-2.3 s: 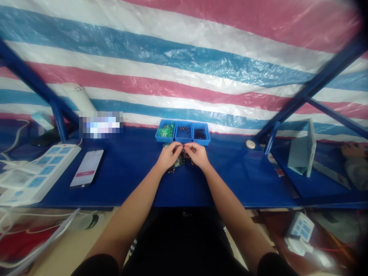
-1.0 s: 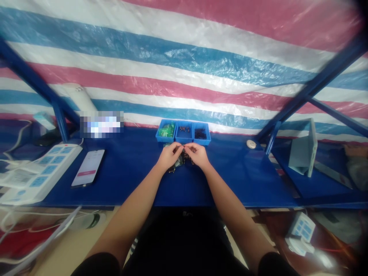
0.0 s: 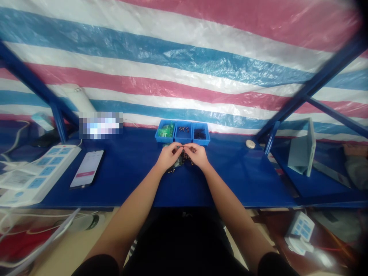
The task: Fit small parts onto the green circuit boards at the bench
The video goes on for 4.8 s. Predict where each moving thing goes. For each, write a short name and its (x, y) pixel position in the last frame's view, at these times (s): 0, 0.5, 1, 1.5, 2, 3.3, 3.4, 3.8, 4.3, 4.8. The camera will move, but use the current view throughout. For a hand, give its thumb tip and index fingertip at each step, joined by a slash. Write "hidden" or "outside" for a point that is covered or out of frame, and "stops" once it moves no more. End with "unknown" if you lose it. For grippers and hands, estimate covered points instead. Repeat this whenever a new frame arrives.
right hand: (185, 148)/(184, 147) (185, 148)/(184, 147) (185, 148)/(184, 147) (186, 148)/(184, 145) (186, 148)/(184, 144) (194, 149)/(191, 147) (193, 149)/(190, 147) (191, 147)/(190, 148) (186, 147)/(184, 144) (185, 148)/(186, 147)

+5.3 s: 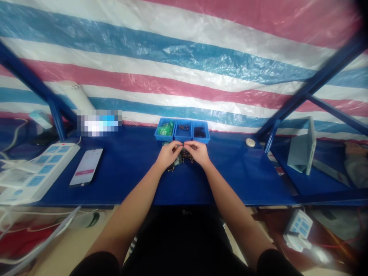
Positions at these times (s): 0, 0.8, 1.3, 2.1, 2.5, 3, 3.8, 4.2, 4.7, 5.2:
right hand: (185, 146)/(184, 144) (185, 147)/(184, 144) (185, 147)/(185, 144) (185, 147)/(184, 144) (185, 147)/(185, 144) (185, 147)/(185, 144) (185, 147)/(185, 144) (185, 147)/(185, 145) (185, 147)/(186, 144) (194, 139)/(194, 136)

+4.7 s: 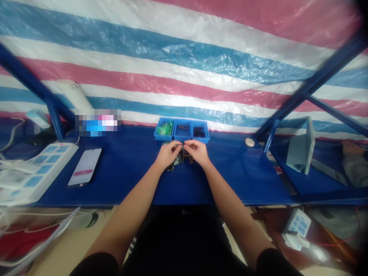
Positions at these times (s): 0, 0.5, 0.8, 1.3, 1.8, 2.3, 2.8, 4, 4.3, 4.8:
tiny dark electronic component: hidden hidden hidden hidden hidden hidden (190, 148) (184, 143) stops
right hand: (185, 146)/(185, 143) (193, 139)/(194, 136) (194, 130)/(192, 128) (188, 127)/(187, 127) (194, 124)/(194, 124) (195, 146)/(191, 145) (191, 149)/(189, 148) (185, 142)/(187, 139) (184, 145)/(185, 143) (186, 147)/(184, 146)

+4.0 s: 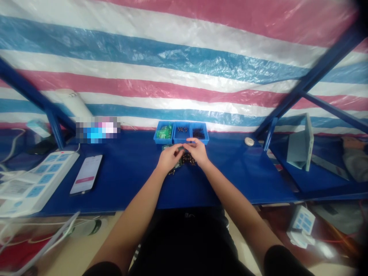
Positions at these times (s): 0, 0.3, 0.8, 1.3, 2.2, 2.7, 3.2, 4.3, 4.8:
right hand: (184, 144)/(186, 141) (183, 147)/(184, 146) stops

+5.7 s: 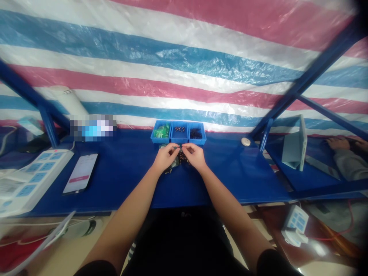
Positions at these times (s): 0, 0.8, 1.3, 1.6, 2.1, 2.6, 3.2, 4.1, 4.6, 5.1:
tiny dark electronic component: hidden hidden hidden (190, 155) (189, 151) (183, 149) (182, 149) (182, 146) stops
right hand: (184, 148)/(182, 146) (187, 146)/(186, 144) (195, 144)/(193, 142) (193, 155)/(191, 155) (191, 154)/(188, 152) (184, 151)/(186, 149) (183, 151)/(183, 148) (184, 150)/(183, 147) stops

